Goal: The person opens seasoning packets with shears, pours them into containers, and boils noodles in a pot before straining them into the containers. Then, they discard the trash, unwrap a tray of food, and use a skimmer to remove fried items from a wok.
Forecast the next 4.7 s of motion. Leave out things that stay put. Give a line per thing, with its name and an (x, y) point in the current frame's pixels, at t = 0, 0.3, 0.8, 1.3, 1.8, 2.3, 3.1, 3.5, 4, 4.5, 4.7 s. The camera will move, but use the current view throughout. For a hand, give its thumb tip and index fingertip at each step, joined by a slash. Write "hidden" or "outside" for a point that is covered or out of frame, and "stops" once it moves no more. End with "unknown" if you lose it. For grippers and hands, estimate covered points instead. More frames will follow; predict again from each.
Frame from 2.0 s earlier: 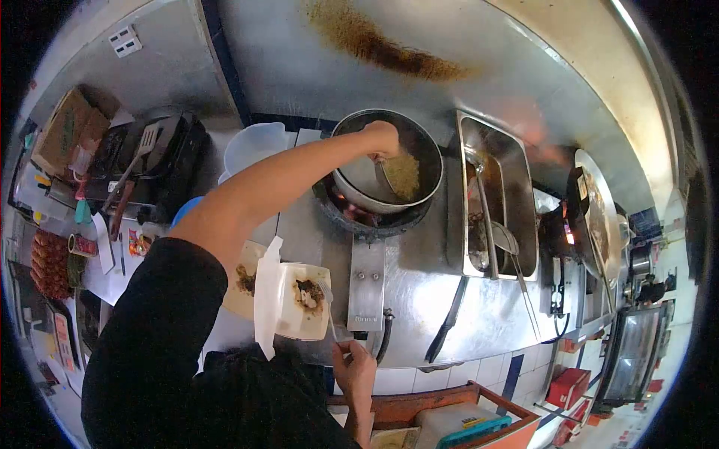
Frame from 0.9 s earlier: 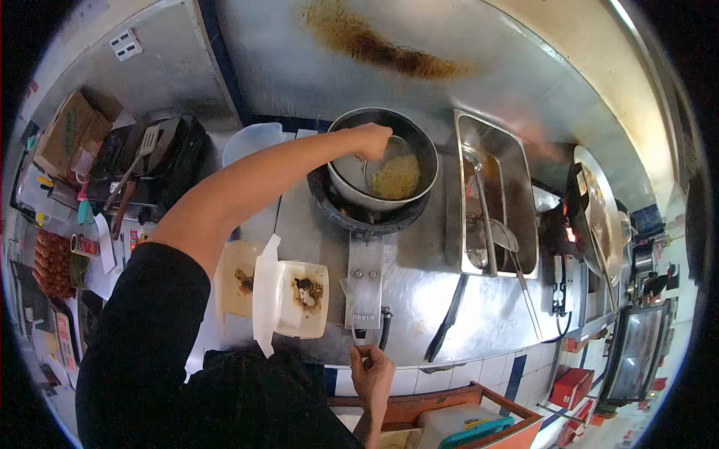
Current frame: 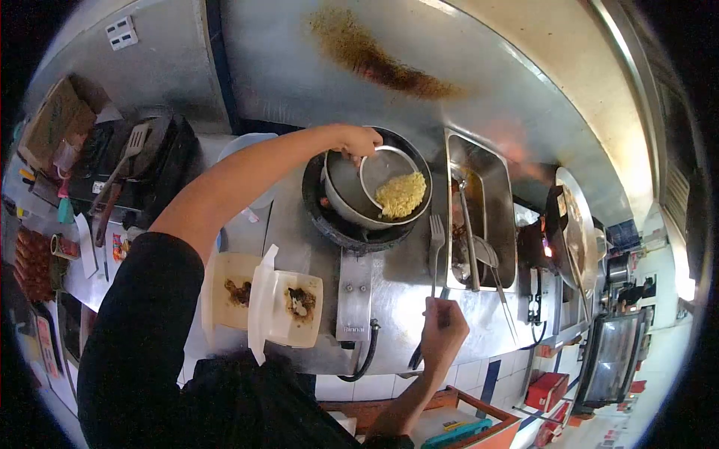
round metal mesh strainer: (390, 178) (389, 154) (389, 130) (385, 134) (316, 213) (296, 305) (282, 238) (181, 175) (185, 247) stops
metal fork: (435, 260) (440, 234) (404, 222) (400, 224) (372, 297) (317, 332) (305, 329) (306, 326) stops
clump of cooked yellow noodles: (401, 194) (406, 168) (401, 138) (396, 141) (330, 217) (294, 304) (291, 309) stops
left hand: (371, 152)/(372, 155) (366, 131)/(366, 132) (359, 113)/(360, 115) (350, 123)/(354, 124) (274, 202)/(279, 194) (271, 312)/(278, 299) (243, 241)/(240, 233) (143, 195)/(148, 194) (154, 254)/(154, 254) (135, 300)/(141, 272) (129, 301)/(127, 269)
right hand: (432, 296)/(433, 301) (437, 268)/(436, 275) (409, 249)/(406, 256) (404, 256)/(402, 264) (374, 323)/(372, 330) (324, 356)/(329, 358) (311, 350)/(317, 353) (301, 352)/(311, 351) (250, 362)/(260, 354) (152, 298)/(158, 294) (140, 297)/(150, 290)

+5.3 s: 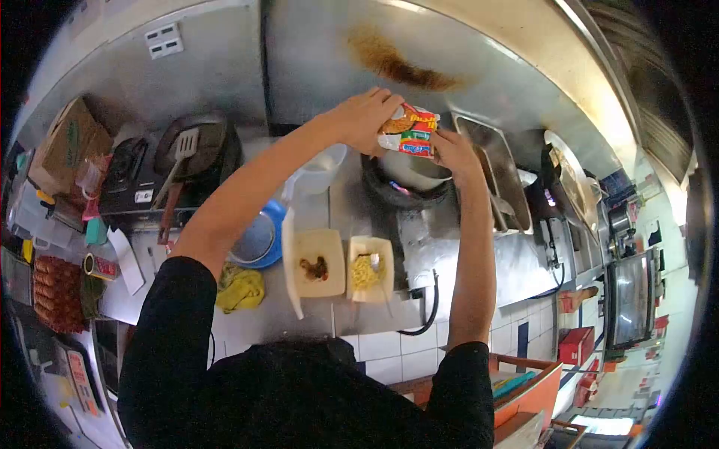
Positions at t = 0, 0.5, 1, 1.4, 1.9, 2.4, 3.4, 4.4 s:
colorful instant noodle packet: (409, 129) (436, 120) (424, 119) (404, 109) (430, 122) (315, 219) (200, 289) (464, 397)
dry instant noodle block: hidden hidden (446, 131) (429, 138) (418, 162) (418, 162) hidden hidden
bunch of empty seasoning wrappers: (181, 251) (181, 251) (181, 251) (181, 251) (181, 251) (181, 251) (198, 298) (461, 396)
left hand: (384, 144)/(402, 101) (421, 94)/(422, 110) (404, 94)/(396, 97) (393, 89)/(387, 86) (438, 115)/(433, 107) (270, 205)/(274, 219) (194, 298)/(182, 266) (478, 412)/(488, 398)
right hand: (428, 129)/(421, 136) (459, 126)/(452, 125) (448, 120)/(443, 127) (435, 135)/(446, 139) (484, 145)/(493, 142) (333, 229)/(349, 204) (197, 282)/(196, 275) (474, 401)/(481, 394)

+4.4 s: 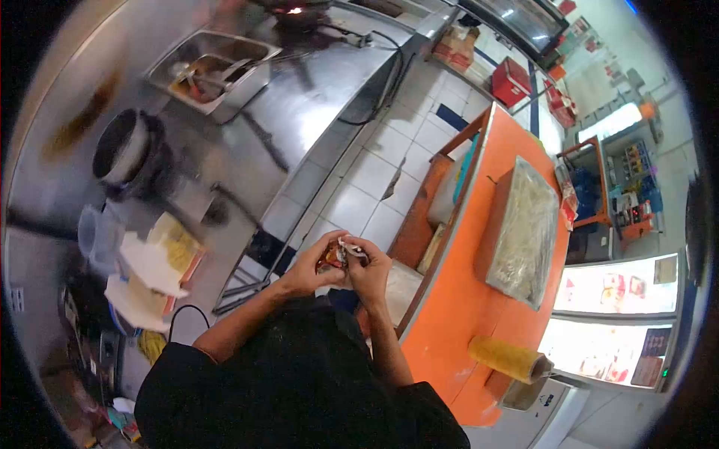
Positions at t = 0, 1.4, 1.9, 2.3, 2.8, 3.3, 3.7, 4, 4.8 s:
colorful instant noodle packet: (338, 256) (499, 65) (511, 70) (511, 56) (523, 59) (541, 62) (542, 68) stops
bunch of empty seasoning wrappers: (331, 259) (494, 68) (504, 73) hidden hidden hidden hidden hidden hidden
left hand: (343, 268)/(347, 238) (503, 63)/(500, 64) (494, 65)/(491, 70) (486, 52)/(488, 59) (496, 42)/(498, 49) (514, 42)/(511, 50) (514, 48)/(511, 55) stops
right hand: (347, 251)/(343, 239) (507, 65)/(506, 71) (512, 70)/(512, 71) (513, 56)/(511, 60) (525, 59)/(523, 60) (538, 60)/(536, 60) (538, 66)/(536, 66) stops

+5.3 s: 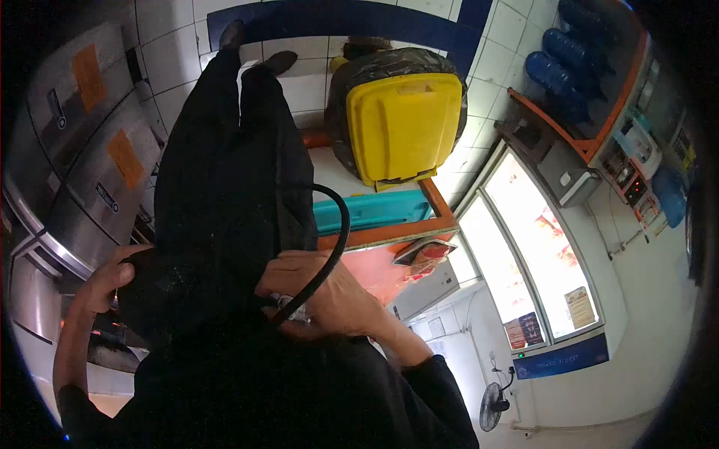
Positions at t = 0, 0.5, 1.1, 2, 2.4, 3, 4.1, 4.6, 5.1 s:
colorful instant noodle packet: (292, 308) (192, 291) (386, 119) hidden hidden hidden hidden hidden hidden
yellow trash bin lid: (404, 127) (404, 127) (404, 127) (435, 162) (407, 143) (407, 143) hidden hidden hidden
left hand: (124, 265)/(149, 244) (103, 247)/(124, 250) outside (466, 173)/(454, 168) (342, 207)/(348, 203) (238, 280)/(234, 279) (252, 308)/(251, 305) (172, 398)/(168, 391) (157, 393)/(158, 392)
right hand: (277, 310)/(271, 290) (196, 272)/(196, 261) (418, 106)/(402, 102) (399, 155)/(402, 149) (305, 188)/(328, 155) (183, 312)/(187, 297) (187, 362)/(188, 361) (194, 371)/(192, 365) (177, 358)/(174, 353)

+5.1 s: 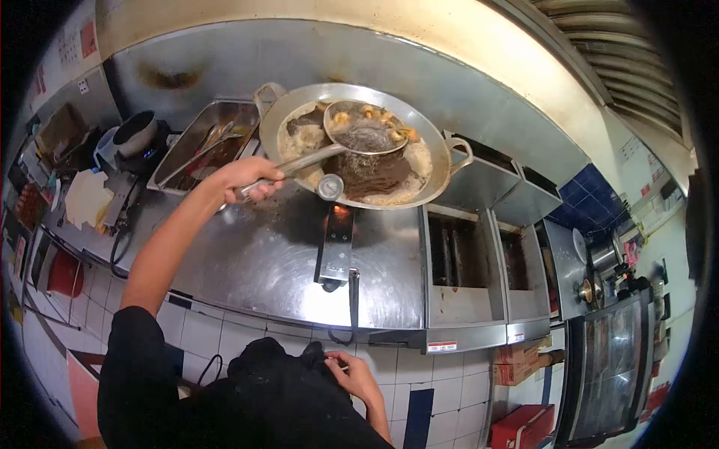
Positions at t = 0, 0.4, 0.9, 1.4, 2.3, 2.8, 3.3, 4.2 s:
long-handled wire skimmer: (335, 148) (332, 135) (321, 139) (311, 139) (277, 165) hidden hidden hidden
golden fried food pieces: (376, 118) (371, 114) (353, 114) (335, 112) (307, 143) hidden hidden hidden
left hand: (281, 173)/(277, 178) (270, 168)/(266, 171) (258, 161)/(256, 166) (269, 172)/(263, 175) (223, 170)/(235, 177) (105, 335)/(98, 312) (76, 310)/(78, 308) (44, 242)/(48, 224)
right hand: (329, 359)/(328, 352) (334, 353)/(336, 346) (312, 335)/(316, 328) (302, 334)/(305, 326) (273, 336)/(276, 326) (97, 303)/(93, 316) (68, 284)/(73, 292) (58, 205)/(58, 207)

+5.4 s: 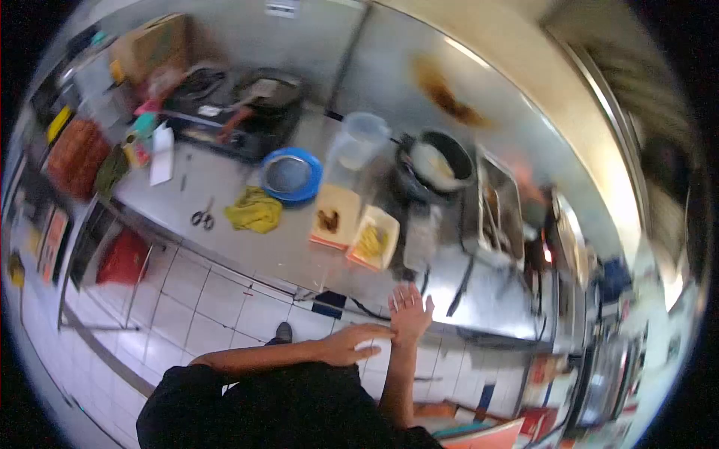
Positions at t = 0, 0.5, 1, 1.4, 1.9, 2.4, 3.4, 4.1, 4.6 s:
left hand: (377, 347)/(391, 330) (445, 375)/(447, 377) (476, 438)/(472, 442) outside outside outside outside outside outside
right hand: (432, 293)/(410, 281) (435, 372)/(443, 364) outside outside outside outside outside outside outside

